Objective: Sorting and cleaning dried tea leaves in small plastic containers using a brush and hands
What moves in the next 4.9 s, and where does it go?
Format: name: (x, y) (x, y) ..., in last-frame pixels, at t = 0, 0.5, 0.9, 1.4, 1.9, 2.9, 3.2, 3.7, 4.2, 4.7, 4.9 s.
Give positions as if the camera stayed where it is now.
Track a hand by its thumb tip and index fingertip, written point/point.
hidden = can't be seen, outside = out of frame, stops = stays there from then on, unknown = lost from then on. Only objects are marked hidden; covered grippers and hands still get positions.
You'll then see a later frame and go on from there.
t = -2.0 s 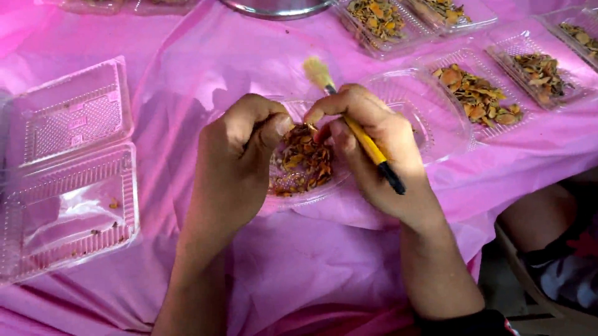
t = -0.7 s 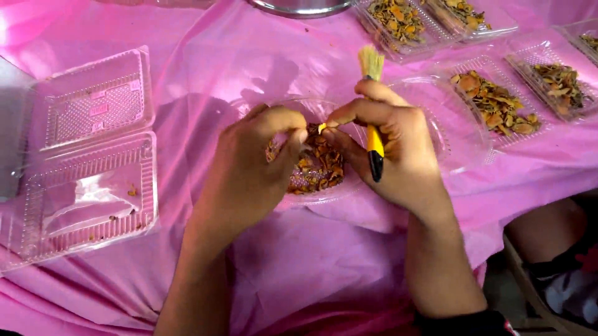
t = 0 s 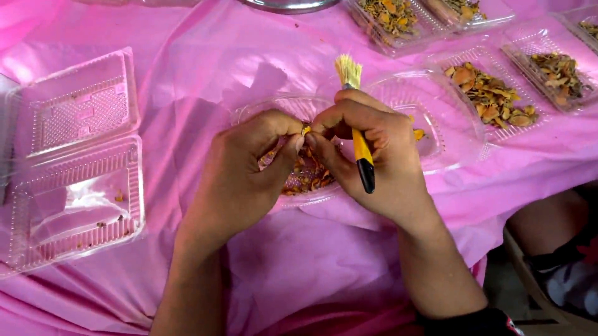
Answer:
yellow-handled paintbrush: (358, 127) (376, 165) (369, 187) (341, 139) (351, 142) (383, 160) (368, 180) (346, 135) (386, 92) (337, 104) (339, 104)
small dried yellow leaf piece: (306, 130) (267, 110) (271, 112) (287, 145) (300, 146) (281, 130) (268, 125) (307, 141) hidden hidden hidden
left hand: (296, 141)/(306, 146) (269, 134)/(259, 140) (277, 135)/(269, 142) (285, 148)/(269, 167) (295, 151)/(300, 163) (271, 143)/(261, 155) (266, 138)/(258, 151) (301, 162)/(301, 161) (255, 132)/(252, 139) (263, 134)/(259, 145) (270, 133)/(276, 142)
right hand: (313, 135)/(311, 139) (369, 172)/(360, 132) (347, 169)/(324, 159) (293, 154)/(300, 135) (309, 152)/(309, 138) (377, 180)/(364, 136) (363, 182)/(344, 148) (311, 144)/(315, 134) (373, 94)/(344, 91) (328, 129)/(323, 134) (312, 126)/(308, 127)

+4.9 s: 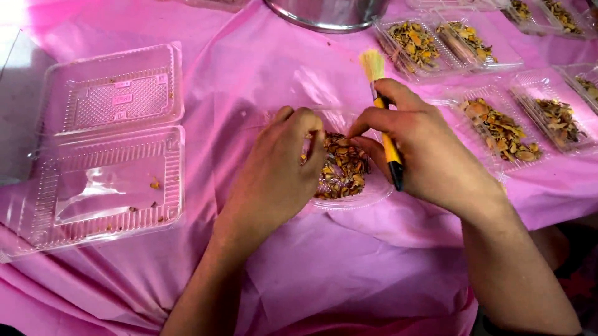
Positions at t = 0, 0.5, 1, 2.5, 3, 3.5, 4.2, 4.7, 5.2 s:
yellow-handled paintbrush: (384, 121) (390, 125) (388, 131) (434, 168) (405, 149) (405, 159) (423, 210) (424, 162) (402, 157)
small dried yellow leaf piece: (344, 142) (348, 147) (347, 150) (334, 122) (359, 148) (368, 154) (341, 134) (376, 145) hidden
left hand: (317, 140)/(319, 149) (336, 153)/(345, 160) (337, 154)/(341, 163) (327, 136)/(329, 146) (353, 153)/(353, 160) (362, 162)/(365, 165) (330, 152)/(336, 148) (352, 156)/(355, 155) (292, 146)/(300, 131)
right hand: (356, 138)/(352, 139) (361, 139)/(349, 133) (363, 139)/(350, 144) (402, 156)/(392, 139) (379, 160)/(368, 153) (371, 151)/(377, 140) (404, 196)/(393, 172) (386, 155)/(389, 148) (402, 171)/(369, 167)

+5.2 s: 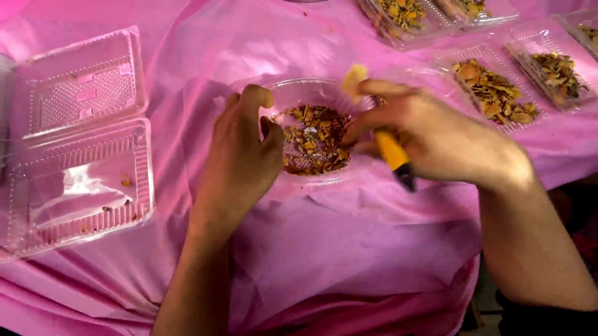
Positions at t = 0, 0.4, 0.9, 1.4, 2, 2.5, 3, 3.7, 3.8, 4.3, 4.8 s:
yellow-handled paintbrush: (381, 131) (346, 132) (357, 116) (352, 103) (374, 155) (383, 173) (375, 179) (360, 130) (365, 132) (368, 138) (383, 175)
small dried yellow leaf piece: hidden hidden hidden (316, 121) (289, 103) (291, 102) (292, 102) (311, 124) (316, 121) (318, 120) (291, 104)
left hand: (264, 129)/(273, 112) (265, 133)/(276, 121) (284, 126)/(294, 121) (308, 137)/(315, 143) (292, 119)/(295, 125) (285, 109)/(280, 128) (290, 106)/(286, 129) (305, 128)/(300, 144) (306, 125)/(309, 135) (307, 129)/(311, 141) (284, 121)/(276, 134)
right hand: (382, 146)/(347, 144) (352, 156)/(338, 156) (334, 140)/(338, 136) (321, 122)/(325, 128) (348, 148)/(357, 117) (351, 163)/(340, 128) (341, 158)/(322, 147) (322, 125)/(319, 113) (325, 125)/(322, 122) (322, 126)/(326, 133) (352, 156)/(342, 137)

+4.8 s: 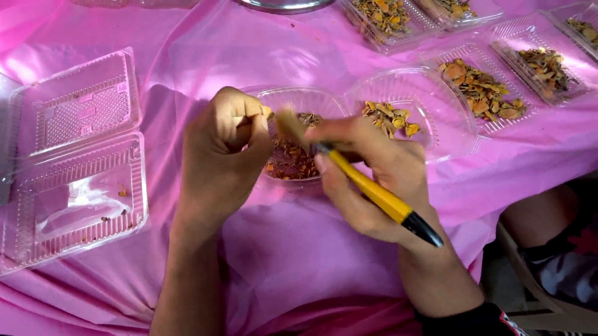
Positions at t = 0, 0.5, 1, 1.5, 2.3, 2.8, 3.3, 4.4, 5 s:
yellow-handled paintbrush: (355, 175) (344, 147) (443, 94) (328, 109) (340, 109) (359, 130) (366, 155) (342, 140) (360, 154)
small dried yellow leaf piece: (267, 112) (301, 130) hidden hidden hidden hidden hidden hidden hidden
small round yellow leaf piece: hidden hidden hidden hidden (285, 123) (282, 118) (277, 114) (293, 124) (277, 118)
left hand: (263, 128)/(253, 141) (293, 136)/(295, 150) (255, 129)/(262, 115) (252, 141)/(264, 125) (270, 127)/(272, 147) (278, 124)/(274, 144) (276, 120)/(276, 137) (279, 127)/(286, 138) (272, 134)/(259, 144)
right hand: (325, 159)/(314, 141) (307, 134)/(306, 128) (402, 77)/(398, 88) (308, 129)/(314, 132) (293, 120)/(296, 123) (324, 114)/(329, 79) (330, 142)/(340, 130) (300, 128)/(303, 128) (328, 138)/(337, 105)

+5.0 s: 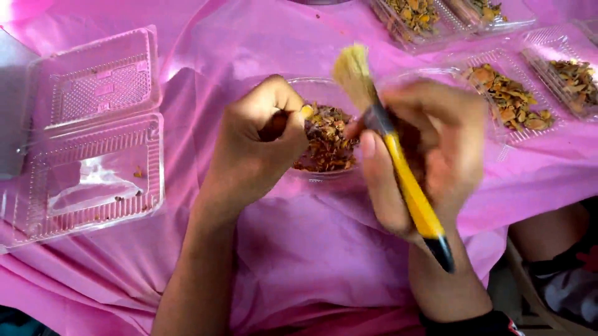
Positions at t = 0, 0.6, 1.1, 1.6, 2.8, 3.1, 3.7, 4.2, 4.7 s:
yellow-handled paintbrush: (396, 155) (405, 146) (464, 99) (298, 108) (349, 111) (354, 117) (394, 149) (356, 139) (373, 131)
small dried yellow leaf piece: hidden hidden hidden hidden (312, 115) (315, 116) (300, 108) (310, 125) (325, 124)
left hand: (299, 128)/(287, 137) (297, 121)/(289, 133) (272, 112)/(278, 92) (254, 131)/(261, 103) (302, 126)/(298, 139) (299, 135)/(302, 141) (292, 121)/(284, 133) (300, 124)/(295, 139) (313, 130)/(302, 146)
right hand: (364, 136)/(376, 102) (368, 127)/(353, 129) (416, 74)/(425, 81) (310, 127)/(281, 127) (310, 125)/(321, 122) (320, 118)/(323, 124) (360, 134)/(357, 113) (319, 130)/(323, 116) (343, 124)/(332, 119)

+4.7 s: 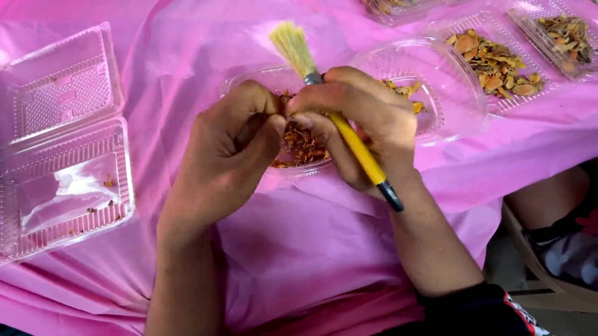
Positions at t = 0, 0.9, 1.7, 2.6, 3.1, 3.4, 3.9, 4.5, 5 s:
yellow-handled paintbrush: (336, 118) (357, 157) (407, 103) (309, 83) (349, 96) (346, 111) (356, 165) (377, 167) (354, 130)
small dried yellow leaf piece: (286, 114) (267, 94) hidden hidden hidden hidden hidden hidden hidden
small dried leaf piece: hidden hidden hidden hidden (280, 103) (283, 101) (270, 98) (270, 92) (298, 102)
left hand: (277, 121)/(266, 140) (266, 117)/(265, 125) (270, 113)/(275, 106) (238, 124)/(253, 103) (272, 110)/(278, 115) (278, 116)/(280, 124) (270, 111)/(274, 116) (266, 105)/(268, 115) (286, 113)/(293, 120)
right hand: (303, 113)/(292, 108) (316, 135)/(310, 118) (349, 92)/(356, 93) (293, 101)/(299, 101) (284, 109)/(284, 99) (285, 109)/(290, 117) (319, 136)/(323, 119) (326, 136)/(322, 130) (306, 107)/(301, 99)

